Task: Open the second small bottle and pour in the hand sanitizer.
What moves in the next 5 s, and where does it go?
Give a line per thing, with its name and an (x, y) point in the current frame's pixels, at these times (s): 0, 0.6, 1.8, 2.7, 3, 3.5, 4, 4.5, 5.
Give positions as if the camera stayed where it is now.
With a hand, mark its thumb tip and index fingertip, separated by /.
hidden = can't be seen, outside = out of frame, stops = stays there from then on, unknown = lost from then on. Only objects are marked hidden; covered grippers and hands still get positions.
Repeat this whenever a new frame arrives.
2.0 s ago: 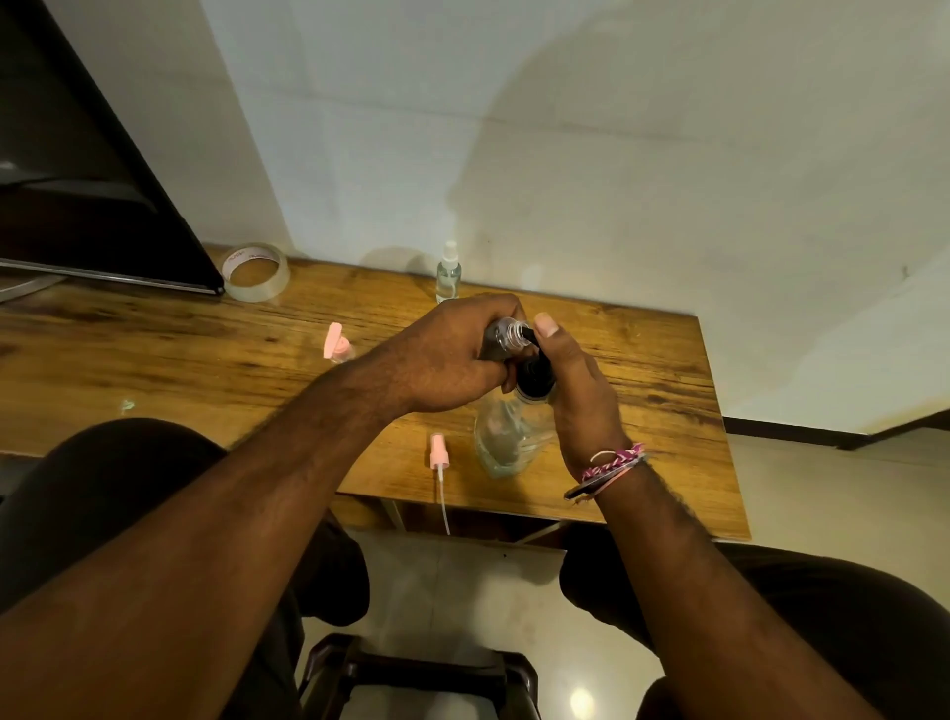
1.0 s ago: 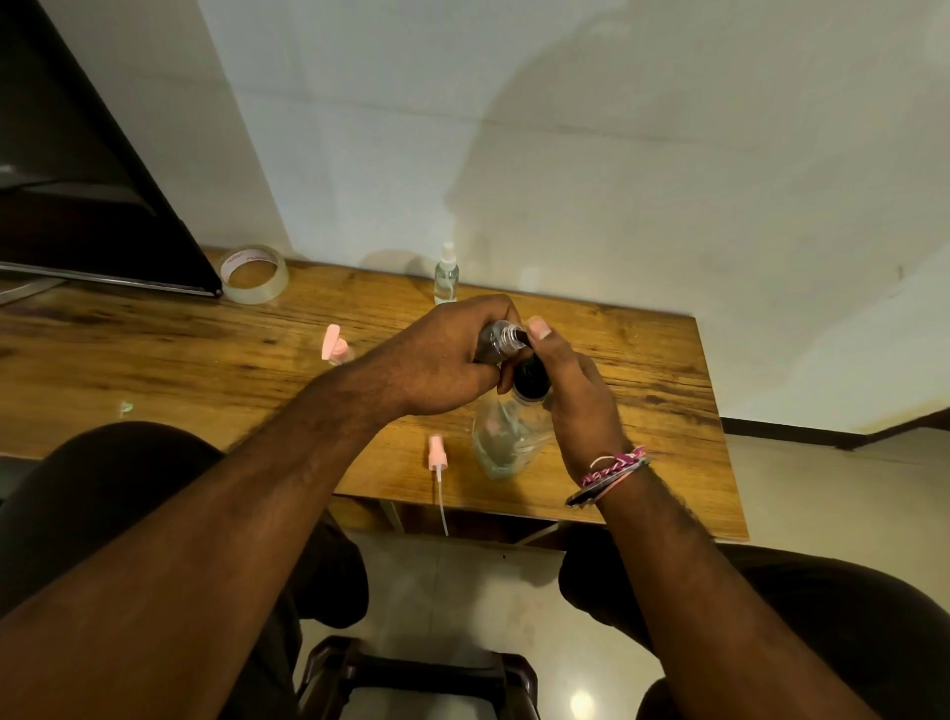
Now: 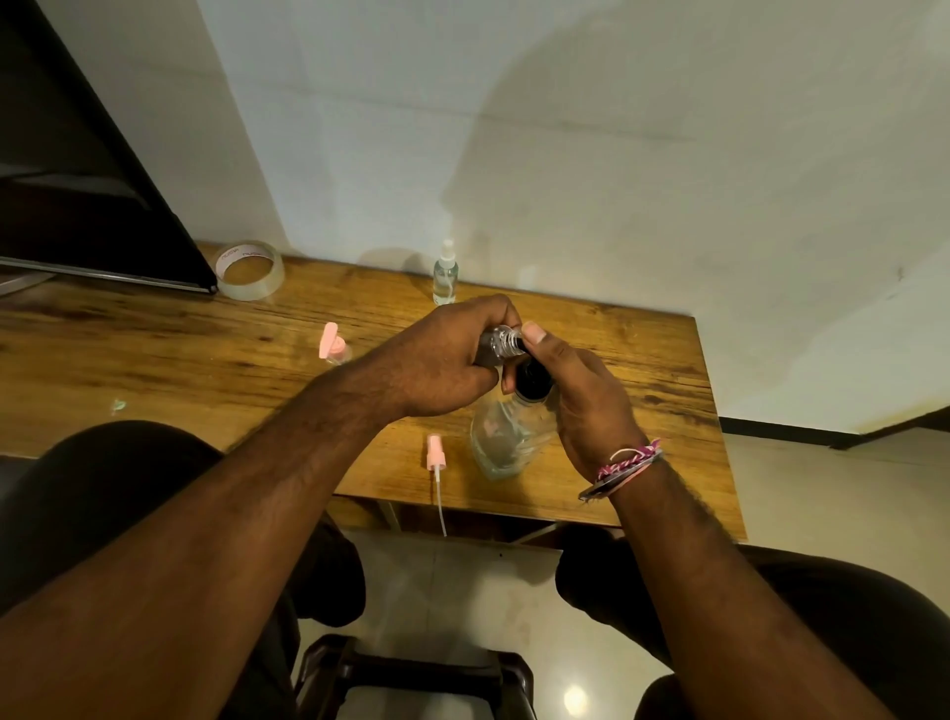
left hand: (490, 373)/(515, 347) (500, 369)/(512, 344) (494, 369)/(509, 344) (497, 366)/(512, 343) (493, 368)/(512, 342) (499, 364)/(513, 339) (503, 362)/(512, 337) (494, 366)/(511, 341) (506, 362)/(511, 336)
right hand: (527, 323)/(506, 383) (551, 309)/(502, 381) (548, 324)/(506, 388) (536, 330)/(508, 389) (535, 332)/(510, 388) (552, 317)/(507, 380) (546, 324)/(507, 383) (539, 335)/(511, 385) (544, 322)/(506, 383)

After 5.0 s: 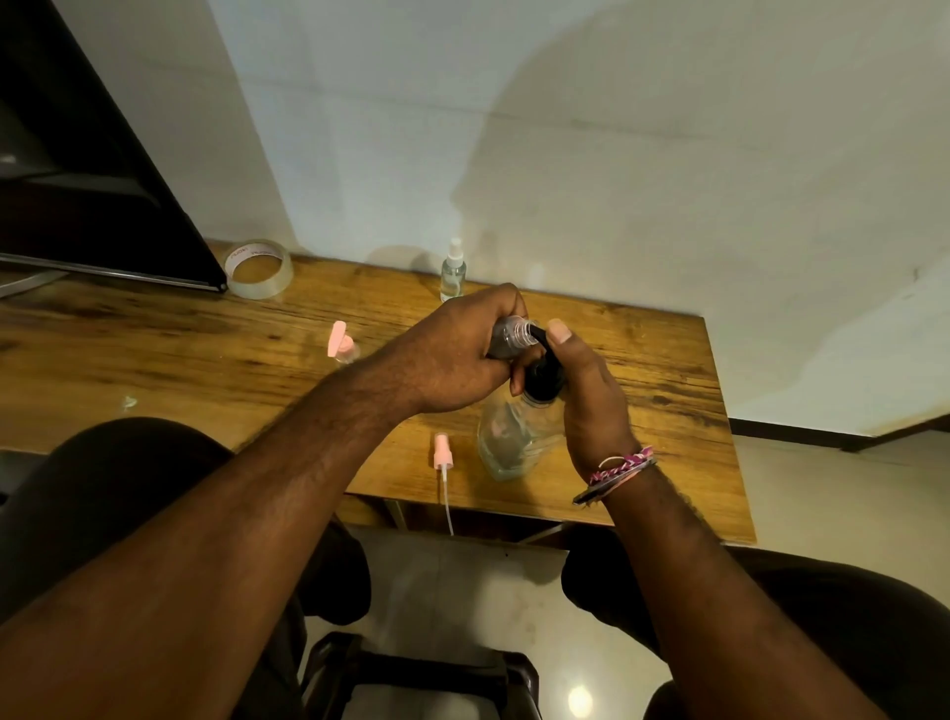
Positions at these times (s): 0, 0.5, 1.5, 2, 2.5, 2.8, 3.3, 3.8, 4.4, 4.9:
right hand: (556, 323)/(517, 384) (538, 323)/(506, 375) (539, 321)/(511, 343) (540, 334)/(501, 345) (537, 334)/(513, 366) (541, 330)/(511, 366) (572, 317)/(519, 374) (566, 329)/(527, 384) (565, 323)/(518, 360) (574, 331)/(525, 362)

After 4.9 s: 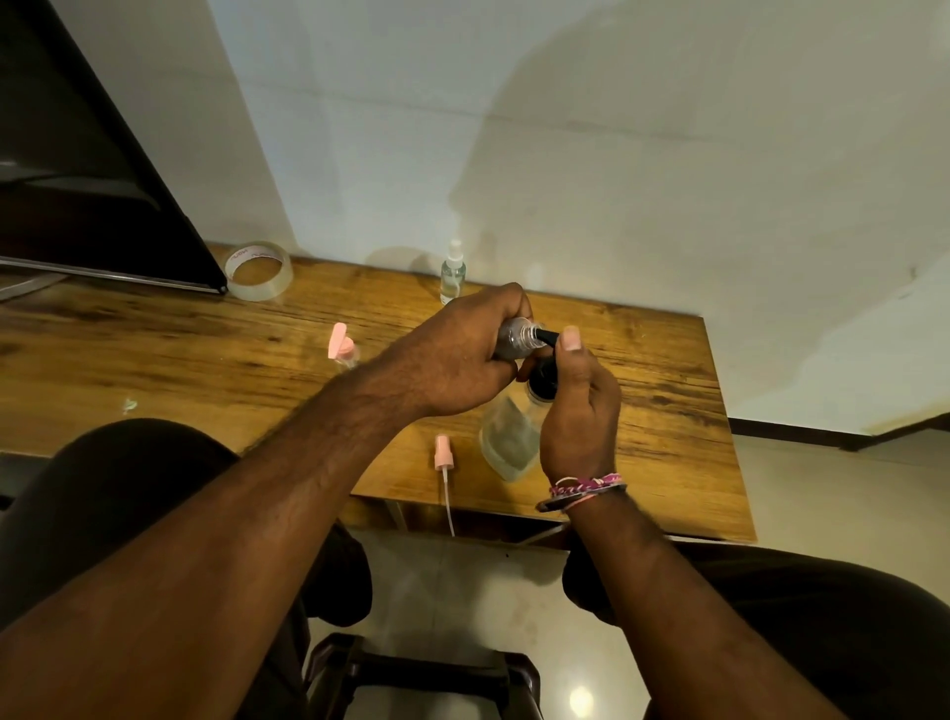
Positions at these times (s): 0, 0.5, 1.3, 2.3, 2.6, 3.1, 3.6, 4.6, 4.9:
left hand: (511, 367)/(528, 337) (505, 373)/(528, 346) (510, 370)/(528, 344) (513, 371)/(522, 347) (534, 371)/(527, 343) (533, 376)/(526, 354) (526, 382)/(521, 357) stops
right hand: (573, 330)/(525, 362) (577, 335)/(539, 376) (578, 326)/(525, 346) (570, 333)/(528, 367) (569, 322)/(523, 363) (574, 323)/(522, 351) (570, 336)/(528, 367) (566, 331)/(529, 377) (570, 331)/(530, 376)

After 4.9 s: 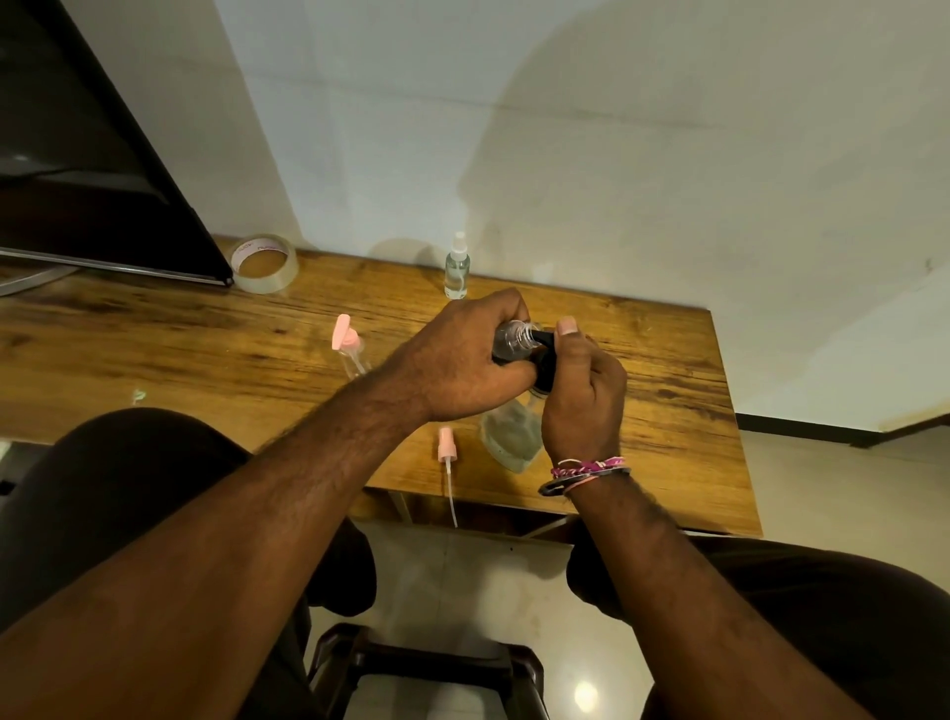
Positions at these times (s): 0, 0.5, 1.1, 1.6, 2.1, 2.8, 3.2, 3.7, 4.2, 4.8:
right hand: (573, 321)/(533, 367) (574, 313)/(517, 353) (569, 322)/(529, 363) (568, 315)/(521, 350) (563, 318)/(519, 351) (558, 319)/(519, 360) (566, 320)/(514, 336) (556, 322)/(519, 360) (551, 313)/(511, 353) (547, 322)/(508, 357)

